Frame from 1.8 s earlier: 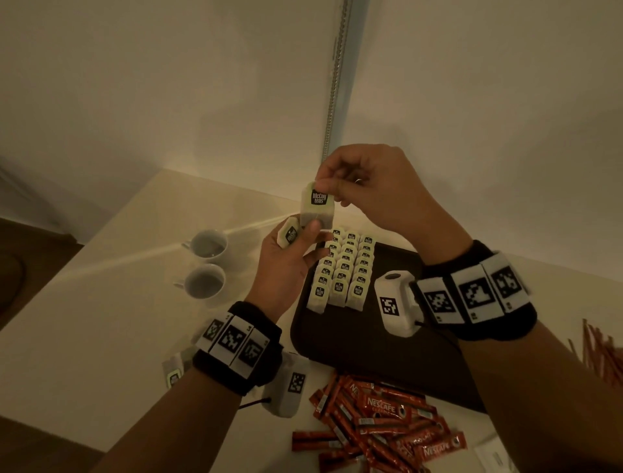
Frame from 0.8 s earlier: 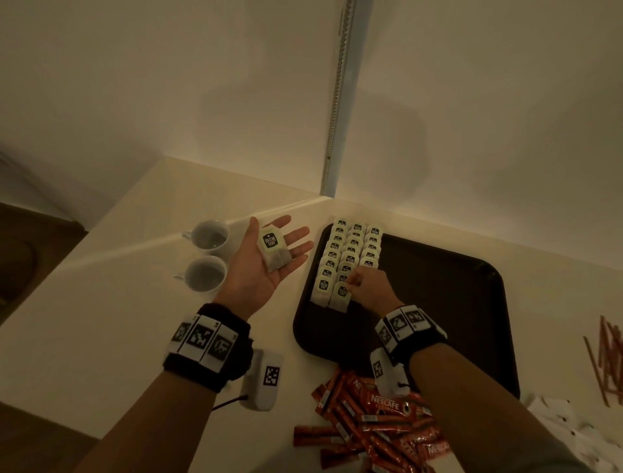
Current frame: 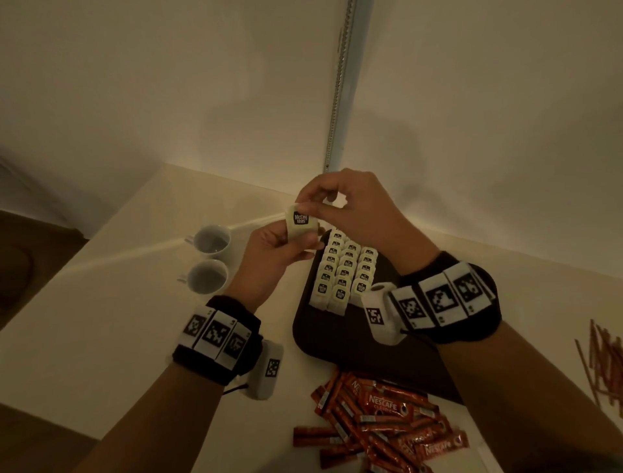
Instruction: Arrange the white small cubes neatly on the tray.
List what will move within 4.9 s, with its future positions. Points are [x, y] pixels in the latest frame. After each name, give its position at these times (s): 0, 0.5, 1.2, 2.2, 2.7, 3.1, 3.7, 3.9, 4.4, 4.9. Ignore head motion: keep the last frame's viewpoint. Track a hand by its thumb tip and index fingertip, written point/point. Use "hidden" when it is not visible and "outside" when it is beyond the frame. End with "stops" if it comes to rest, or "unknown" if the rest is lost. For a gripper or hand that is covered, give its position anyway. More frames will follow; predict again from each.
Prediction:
white tea bag packet: [302, 223] [306, 217] [352, 281] [354, 297] [355, 304] stops
white tea bag packet: hidden hidden hidden [212, 345] [213, 343] [224, 323] [260, 287] [281, 270] [302, 226] [300, 207]
white tea bag packet: hidden hidden hidden hidden hidden hidden [239, 313] [261, 304] [279, 244] [280, 238]
left hand: [315, 234]/[322, 223] [315, 215]/[324, 208] [274, 292]/[276, 283] [171, 393]/[184, 386] [161, 421]/[174, 412] [153, 409]/[170, 399] [249, 272]/[280, 280] [276, 271]/[295, 271] [318, 244]/[314, 234] [313, 232]/[317, 225]
right hand: [297, 203]/[295, 202] [299, 190]/[298, 193] [354, 272]/[352, 268] [307, 292]/[310, 287] [209, 350]/[221, 317] [218, 327]/[226, 321] [255, 292]/[245, 275] [277, 263]/[270, 251] [296, 209]/[294, 206] [293, 192]/[296, 185]

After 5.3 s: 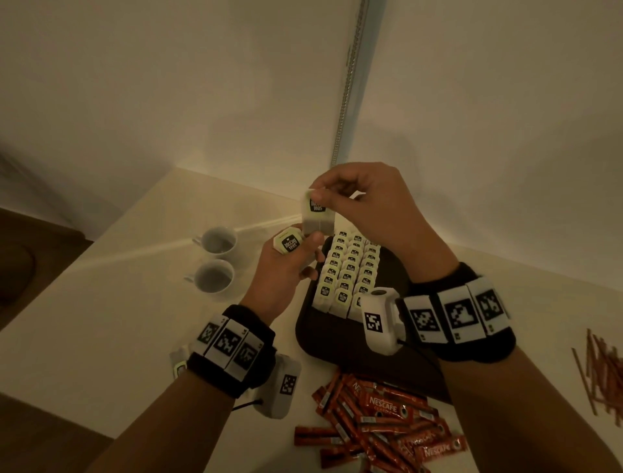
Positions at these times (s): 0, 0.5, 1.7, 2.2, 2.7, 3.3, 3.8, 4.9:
white tea bag packet: [317, 213] [330, 308] [320, 305] stops
white tea bag packet: [289, 242] [252, 261] [286, 256] [308, 225] [315, 221] [324, 221] [343, 317] [340, 309]
white tea bag packet: hidden [263, 253] hidden [280, 249] [285, 248] [291, 246] [267, 253] [303, 228]
left hand: [321, 234]/[322, 230] [236, 234]/[270, 238] [261, 229]/[297, 237] [308, 240]/[307, 231] [320, 242]/[323, 236] [309, 240]/[311, 222] [261, 234]/[273, 223] [310, 236]/[313, 225]
right hand: [312, 189]/[310, 187] [335, 297]/[332, 294] [275, 261]/[276, 240] [301, 203]/[302, 204] [286, 200]/[297, 200] [320, 204]/[321, 199] [347, 309]/[345, 303] [299, 206]/[299, 208]

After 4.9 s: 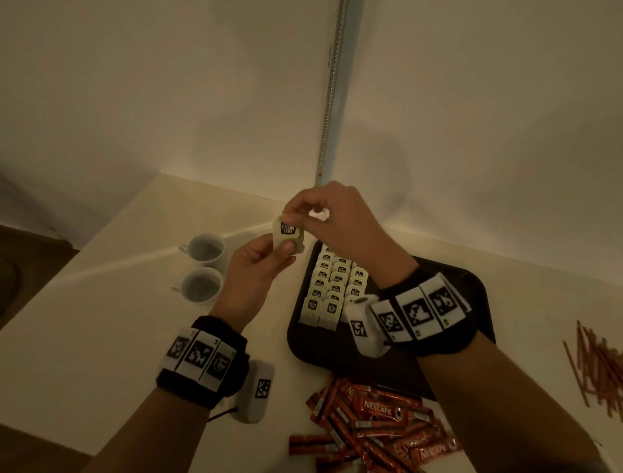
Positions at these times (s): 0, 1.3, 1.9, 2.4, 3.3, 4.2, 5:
white tea bag packet: [287, 235] [304, 227] [310, 235] [314, 235] [354, 287] [347, 323] [349, 322]
left hand: [295, 242]/[298, 231] [325, 233]/[319, 216] [324, 244]/[331, 225] [332, 249]/[340, 234] [272, 311]/[278, 298] [155, 388]/[165, 381] [192, 387]/[181, 369]
right hand: [282, 213]/[283, 214] [287, 209]/[291, 209] [290, 211]/[295, 210] [293, 211]/[301, 212] [351, 270]/[350, 271] [334, 297]/[337, 294] [222, 350]/[221, 343]

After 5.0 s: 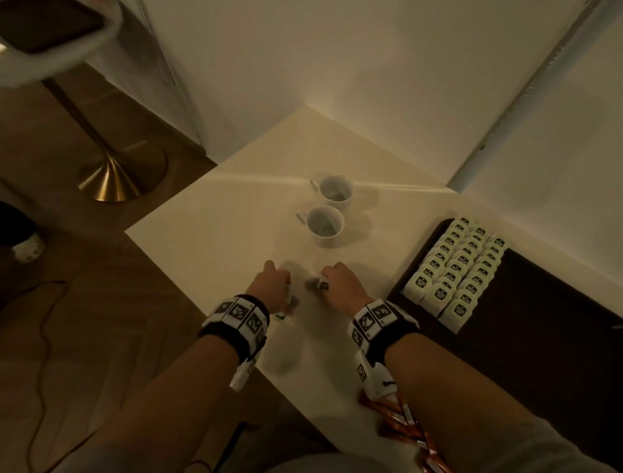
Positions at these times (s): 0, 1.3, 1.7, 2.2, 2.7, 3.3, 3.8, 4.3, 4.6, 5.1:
white tea bag packet: [317, 285] [571, 214] [575, 201] [582, 211] [593, 194] [583, 209] [424, 300] [429, 296] stops
white tea bag packet: hidden [460, 260] [493, 252] [503, 244] [505, 254] [465, 253] [384, 233] [393, 237] [423, 237] [437, 232]
white tea bag packet: hidden hidden hidden [491, 204] [493, 211] [471, 243] [397, 230] [408, 231] [425, 221] [433, 208]
left hand: [292, 305]/[285, 286] [497, 234]/[507, 219] [540, 224]/[531, 223] [558, 217]/[545, 211] [545, 222]/[549, 208] [479, 209]/[492, 220] [374, 205]/[392, 222] [383, 212]/[404, 222] [416, 219]/[433, 217] [430, 210]/[440, 199]
right hand: [323, 286]/[322, 280] [525, 184]/[518, 180] [530, 173]/[529, 166] [524, 177]/[533, 174] [551, 152]/[557, 156] [535, 177]/[539, 175] [427, 291]/[423, 289] [437, 257]/[438, 256] [420, 234]/[432, 218] [439, 229]/[444, 218]

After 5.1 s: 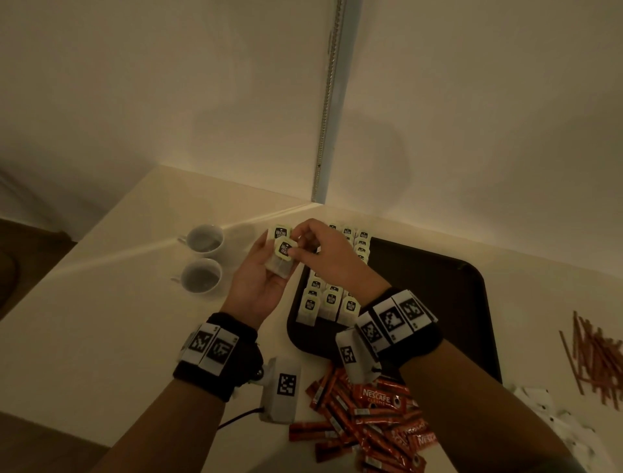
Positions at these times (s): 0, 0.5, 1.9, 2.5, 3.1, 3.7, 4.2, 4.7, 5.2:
white tea bag packet: [282, 257] [308, 206] [333, 212] [329, 321] stops
white tea bag packet: [278, 234] hidden [297, 246] [255, 250] [283, 248] [323, 222] [325, 221] [335, 223] [353, 319]
left hand: [275, 238]/[282, 224] [307, 215]/[313, 206] [308, 235]/[316, 219] [248, 242]/[250, 236] [291, 253]/[291, 241] [343, 234]/[345, 222] [343, 223]/[347, 217] [343, 238]/[350, 224] [244, 325]/[254, 317]
right hand: [290, 250]/[292, 239] [298, 186]/[297, 184] [326, 190]/[319, 186] [336, 308]/[335, 307] [303, 236]/[301, 229] [305, 197]/[302, 198] [311, 205]/[309, 205] [323, 200]/[321, 196] [354, 308]/[349, 304]

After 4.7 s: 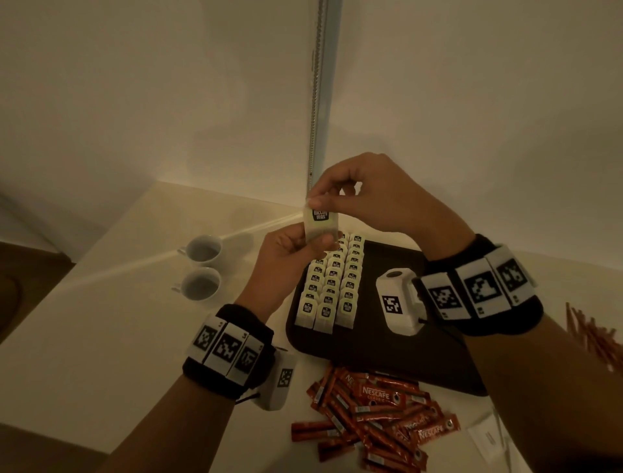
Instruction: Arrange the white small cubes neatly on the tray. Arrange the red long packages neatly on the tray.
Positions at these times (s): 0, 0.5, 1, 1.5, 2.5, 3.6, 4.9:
white tea bag packet: [320, 222] [348, 318] [345, 325] [344, 323] [344, 323] hidden hidden
bunch of red Nescafe stick packets: hidden hidden [376, 411] [376, 411] [391, 414] [365, 273] [389, 243]
left hand: [330, 237]/[336, 224] [242, 328]/[251, 320] [193, 380]/[205, 373] [192, 386]/[206, 380] [197, 415]/[211, 410] [350, 237]/[369, 233] [395, 243]/[403, 244]
right hand: [309, 202]/[307, 199] [349, 308]/[344, 304] [349, 315]/[350, 313] [369, 379]/[367, 354] [374, 418]/[372, 401] [365, 283]/[357, 288] [396, 243]/[384, 243]

